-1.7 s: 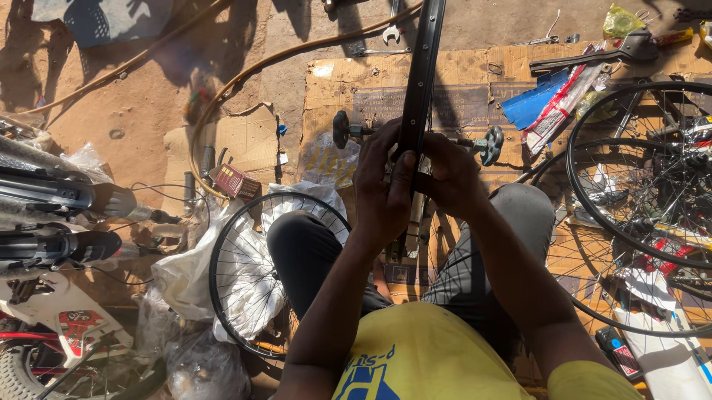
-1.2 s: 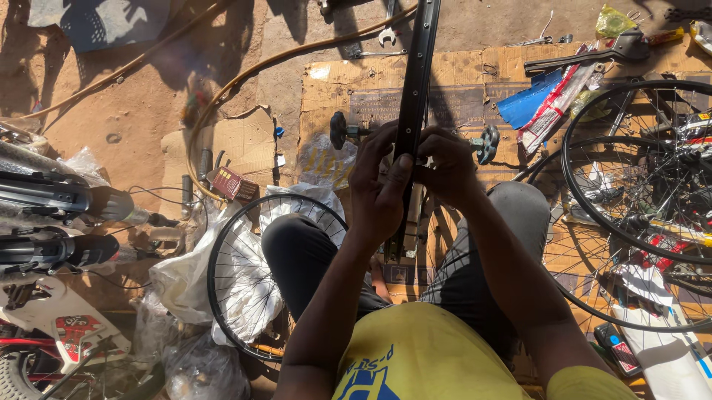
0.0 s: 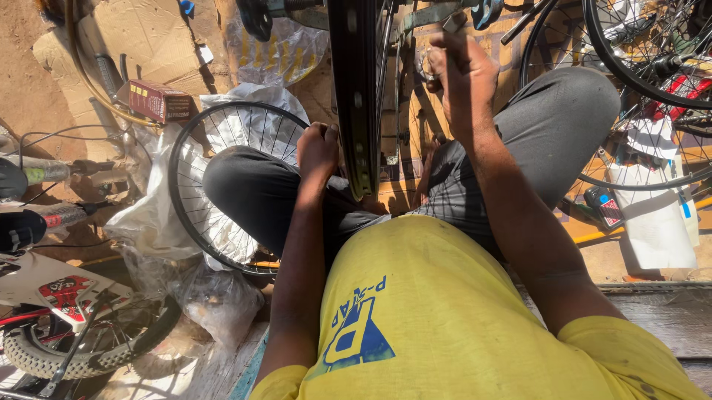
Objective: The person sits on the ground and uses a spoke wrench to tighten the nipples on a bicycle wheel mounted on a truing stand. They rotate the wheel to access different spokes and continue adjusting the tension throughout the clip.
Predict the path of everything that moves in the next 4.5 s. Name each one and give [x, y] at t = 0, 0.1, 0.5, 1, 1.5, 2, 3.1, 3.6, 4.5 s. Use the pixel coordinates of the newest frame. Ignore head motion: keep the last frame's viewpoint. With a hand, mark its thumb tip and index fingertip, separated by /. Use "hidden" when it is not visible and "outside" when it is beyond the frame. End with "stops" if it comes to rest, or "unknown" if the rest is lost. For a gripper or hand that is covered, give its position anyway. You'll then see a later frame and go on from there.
black bicycle wheel: [356, 72] [354, 72] [357, 78] [356, 75] [359, 74] [365, 76] [360, 74] [366, 79] [339, 81]
small round metal spoke wrench: [428, 67] [425, 103] [407, 141] [406, 138] [408, 137] [427, 93] [411, 96] [409, 90] [373, 125]
left hand: [332, 125]/[329, 131] [335, 124]/[332, 138] [341, 131]/[344, 129] [337, 120]/[340, 138] [338, 112]/[345, 135] [340, 148]/[336, 136] [365, 205]/[353, 178] [374, 197]/[363, 193] [350, 189]/[339, 175]
right hand: [434, 59]/[431, 54] [426, 94]/[425, 84] [410, 141]/[417, 143] [417, 132]/[420, 124] [417, 138]/[420, 140] [423, 94]/[426, 98] [413, 96]/[402, 86] [413, 88]/[407, 75] [375, 145]/[385, 128]

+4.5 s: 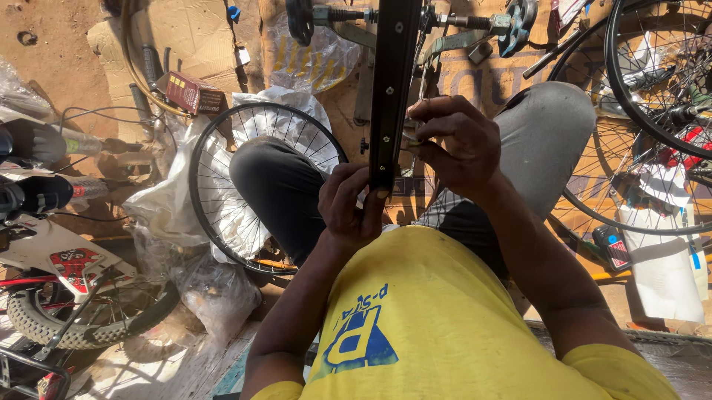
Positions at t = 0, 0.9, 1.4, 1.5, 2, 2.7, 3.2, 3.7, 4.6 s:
black bicycle wheel: [392, 78] [395, 28] [402, 23] [399, 25] [399, 28] [406, 21] [406, 21] [412, 22] [432, 8]
small round metal spoke wrench: [413, 124] [425, 74] [430, 64] [429, 53] [429, 64] [428, 83] [421, 68] [430, 46] [450, 58]
left hand: [384, 179]/[376, 163] [386, 64]/[377, 19] [377, 51]/[384, 12] [357, 36]/outside [388, 106]/[379, 60] [388, 100]/[379, 53] [390, 101]/[373, 51] [392, 145]/[391, 109] [416, 81]/[409, 40]
right hand: [411, 143]/[425, 129] [379, 73]/[406, 44] [402, 69]/[414, 48] [405, 52]/[414, 32] [409, 71]/[411, 45] [389, 93]/[408, 71] [381, 61]/[392, 32] [410, 64]/[384, 32] [443, 41]/[451, 13]

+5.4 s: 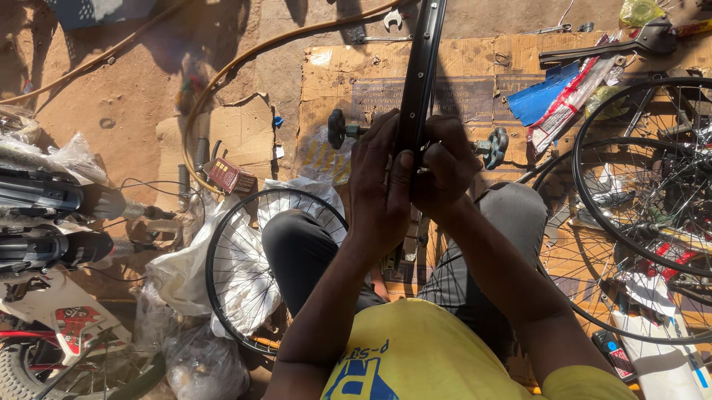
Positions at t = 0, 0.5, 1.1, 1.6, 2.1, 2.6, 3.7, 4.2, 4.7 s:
black bicycle wheel: [414, 111] [417, 105] [426, 105] [419, 112] [421, 103] [405, 181] [412, 185] stops
small round metal spoke wrench: [424, 167] hidden hidden [430, 171] [446, 163] [459, 156] [453, 148] stops
left hand: [409, 154]/[404, 114] [405, 164]/[400, 123] [408, 165]/[405, 125] [407, 172]/[406, 133] [411, 160]/[409, 120] [396, 137]/[409, 133] [394, 276]/[392, 260] stops
right hand: [401, 152]/[424, 156] [391, 156]/[401, 135] [397, 164]/[425, 168] [408, 173]/[417, 144] [411, 190]/[415, 152] [473, 161]/[469, 155] [462, 149]/[462, 150] stops

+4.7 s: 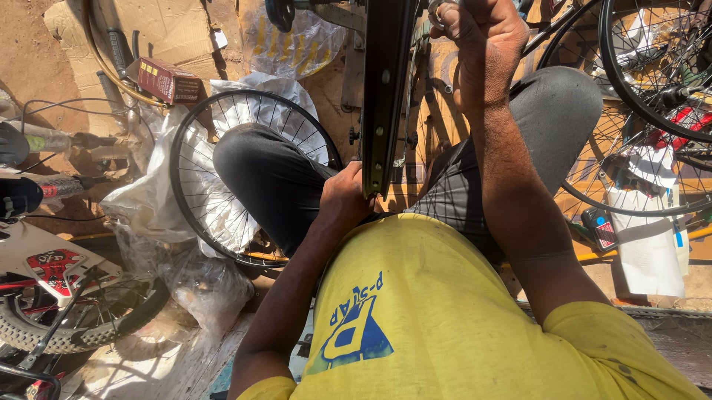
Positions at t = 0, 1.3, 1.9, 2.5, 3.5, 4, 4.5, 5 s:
black bicycle wheel: [385, 72] [370, 77] [373, 53] [379, 32] [386, 12] [392, 18] [386, 2] [383, 20]
small round metal spoke wrench: [442, 13] [438, 16] [402, 82] [406, 63] hidden hidden [423, 36] [410, 47]
left hand: [378, 186]/[374, 172] [370, 191]/[365, 187] [367, 151]/[359, 125] [361, 117]/[340, 76] [375, 114]/[369, 72] [382, 111]/[346, 52] [380, 90]/[368, 49] [372, 92]/[353, 50]
right hand: [455, 15]/[454, 7] [458, 13]/[450, 17] [393, 94]/[407, 76] [384, 75]/[375, 27] [353, 67]/[339, 38] [415, 60]/[375, 24] [398, 54]/[407, 32] [366, 81]/[379, 17]

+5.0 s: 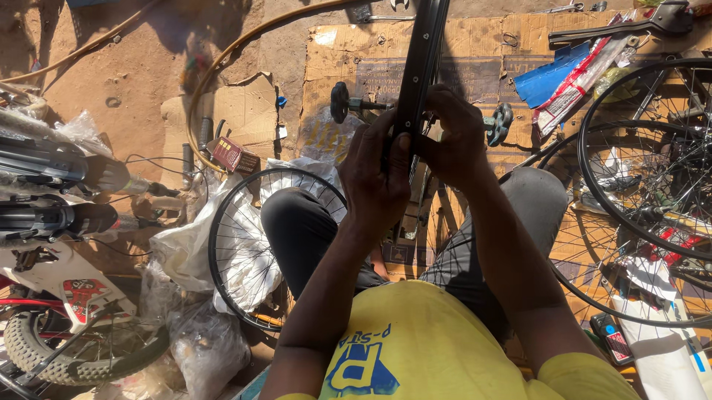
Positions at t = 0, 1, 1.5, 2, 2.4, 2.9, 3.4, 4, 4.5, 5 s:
black bicycle wheel: [414, 100] [414, 99] [418, 102] [423, 97] [436, 95] [448, 108] [426, 151] [423, 160] stops
small round metal spoke wrench: [429, 120] hidden hidden [434, 133] [449, 119] [491, 116] [481, 124] [472, 123] stops
left hand: [403, 137]/[395, 111] [401, 139]/[394, 109] [407, 141]/[391, 107] [412, 145]/[400, 118] [434, 123]/[419, 83] [456, 75]/[465, 23] [388, 198]/[392, 202] [402, 247]/[405, 223] [408, 243]/[403, 235] [408, 245]/[406, 232]
right hand: [399, 136]/[412, 102] [423, 117]/[424, 103] [409, 142]/[413, 106] [431, 129]/[427, 109] [450, 122]/[447, 107] [503, 119]/[498, 112] [491, 124]/[488, 121] [479, 124]/[479, 118] stops

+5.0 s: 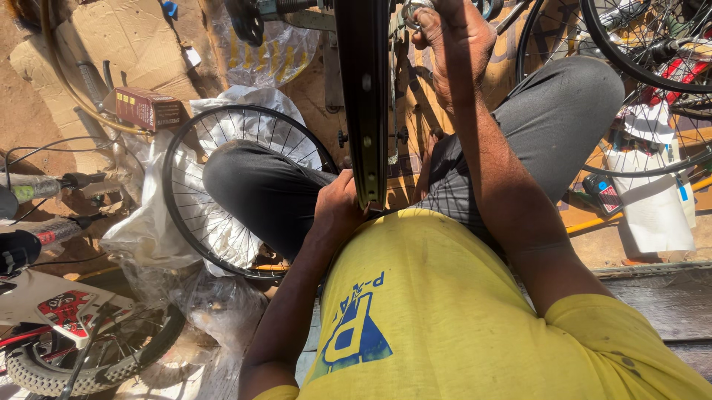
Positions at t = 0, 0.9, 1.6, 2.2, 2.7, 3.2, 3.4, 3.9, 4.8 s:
black bicycle wheel: [365, 78] [370, 81] [365, 78] [353, 74] [331, 61] outside outside outside [321, 9]
small round metal spoke wrench: [416, 13] [417, 14] [414, 15] [411, 12] [377, 96] [361, 80] [366, 69] [363, 72] hidden
left hand: [376, 191]/[370, 178] [385, 197]/[375, 187] [374, 197]/[366, 186] [368, 199]/[361, 189] [350, 185]/[335, 170] [325, 95]/[300, 32] [327, 85]/[307, 14] [322, 86]/[298, 9] [323, 81]/[300, 7]
right hand: [424, 13]/[424, 5] [424, 14]/[426, 2] [424, 15]/[425, 4] [431, 4]/[422, 5] [382, 113]/[387, 90] [357, 88]/[353, 60] [363, 74]/[355, 48] [367, 65]/[349, 26] [348, 17]/[316, 7]

